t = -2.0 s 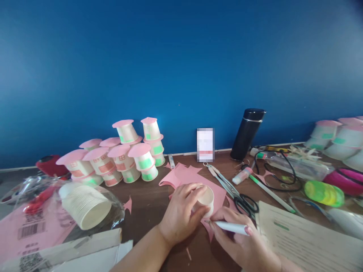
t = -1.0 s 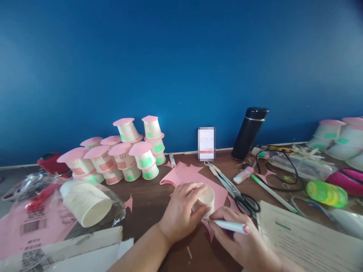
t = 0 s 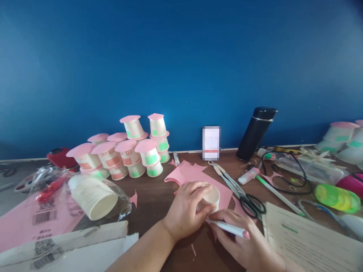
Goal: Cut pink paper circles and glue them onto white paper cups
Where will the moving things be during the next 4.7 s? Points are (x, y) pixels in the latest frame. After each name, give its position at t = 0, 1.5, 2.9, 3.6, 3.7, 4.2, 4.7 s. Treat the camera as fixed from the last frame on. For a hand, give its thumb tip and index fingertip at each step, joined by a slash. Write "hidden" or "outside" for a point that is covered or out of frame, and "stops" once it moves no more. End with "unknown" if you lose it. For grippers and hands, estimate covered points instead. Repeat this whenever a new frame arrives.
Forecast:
white marker pen: (229, 227) (230, 226) (239, 216) (240, 212) (241, 209) (241, 203) (240, 199)
right hand: (215, 224)/(210, 222) (218, 221)/(214, 224) (227, 215)/(225, 220) (228, 210)/(228, 217) (228, 208)/(228, 215) (229, 204)/(229, 211) (229, 201)/(229, 207)

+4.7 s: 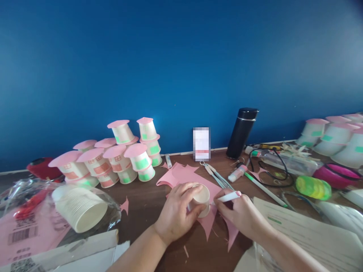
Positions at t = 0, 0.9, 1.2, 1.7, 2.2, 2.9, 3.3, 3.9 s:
white marker pen: (229, 196) (222, 186) (221, 186) (220, 187) (220, 187) (221, 185) (219, 183) (216, 179)
right hand: (219, 199)/(219, 205) (214, 192)/(213, 199) (213, 191)/(212, 199) (211, 191)/(207, 198) (209, 188)/(204, 195) (208, 190)/(207, 198) unknown

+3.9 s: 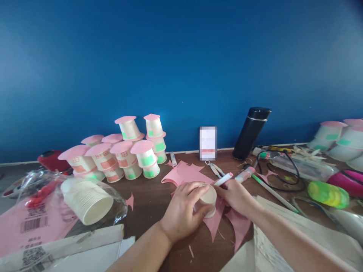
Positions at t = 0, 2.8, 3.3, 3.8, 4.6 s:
white marker pen: (223, 180) hidden hidden hidden (258, 213)
left hand: (214, 208)/(213, 187) (207, 204)/(210, 191) (206, 204)/(211, 189) (207, 203)/(211, 189) (201, 198)/(211, 189)

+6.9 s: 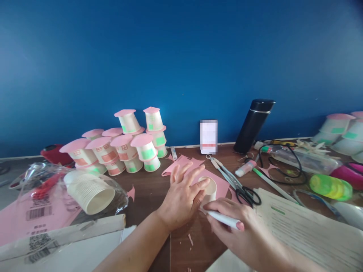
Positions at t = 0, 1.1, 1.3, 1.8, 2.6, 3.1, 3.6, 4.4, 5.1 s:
white paper cup: (209, 192) (208, 192) (200, 179) (191, 173) (211, 180) (237, 161) (233, 162) (231, 160) (231, 160)
white marker pen: (222, 218) (245, 200) (248, 198) (251, 196) (248, 199) (261, 181) (256, 180) (249, 192) (241, 208)
small red marker cap: hidden hidden hidden hidden hidden (175, 185) (176, 186) (197, 185) (205, 198)
left hand: (204, 190)/(209, 183) (206, 199)/(210, 183) (196, 187)/(189, 165) (188, 182)/(174, 161) (195, 187)/(182, 160) (170, 177)/(172, 181) (176, 185)/(176, 187) (197, 187)/(202, 186) (208, 199)/(209, 199)
right hand: (215, 217)/(203, 213) (229, 190)/(226, 181) (234, 188)/(230, 178) (234, 187)/(232, 176) (230, 187)/(227, 181) (248, 172)/(250, 167) (245, 171)/(244, 167) unknown

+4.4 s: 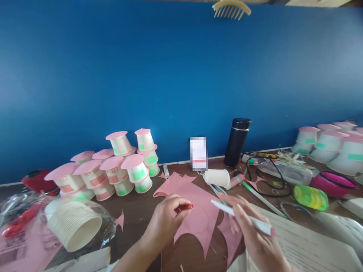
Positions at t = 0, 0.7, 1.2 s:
white marker pen: (236, 210) (227, 229) (225, 223)
small red marker cap: (187, 206) (195, 220) (195, 221)
left hand: (187, 208)/(192, 207) (198, 221)/(199, 221) (197, 221)/(199, 222)

